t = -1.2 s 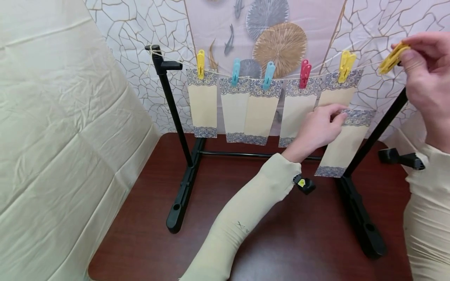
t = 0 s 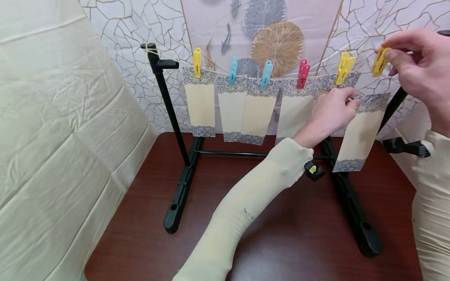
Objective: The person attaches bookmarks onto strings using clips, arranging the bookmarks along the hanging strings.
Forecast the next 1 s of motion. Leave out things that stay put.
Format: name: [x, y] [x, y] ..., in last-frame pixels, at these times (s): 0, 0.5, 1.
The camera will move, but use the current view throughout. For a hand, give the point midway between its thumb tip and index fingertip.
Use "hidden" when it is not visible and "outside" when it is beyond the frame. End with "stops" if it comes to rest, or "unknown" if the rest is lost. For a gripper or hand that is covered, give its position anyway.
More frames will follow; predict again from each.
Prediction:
cream bookmark with patterned ends: [361, 133] [367, 123] [368, 119]
yellow clothespin: [381, 61] [381, 67] [379, 75]
left hand: [365, 99] [368, 87] [372, 84]
right hand: [386, 45] [383, 52] [380, 60]

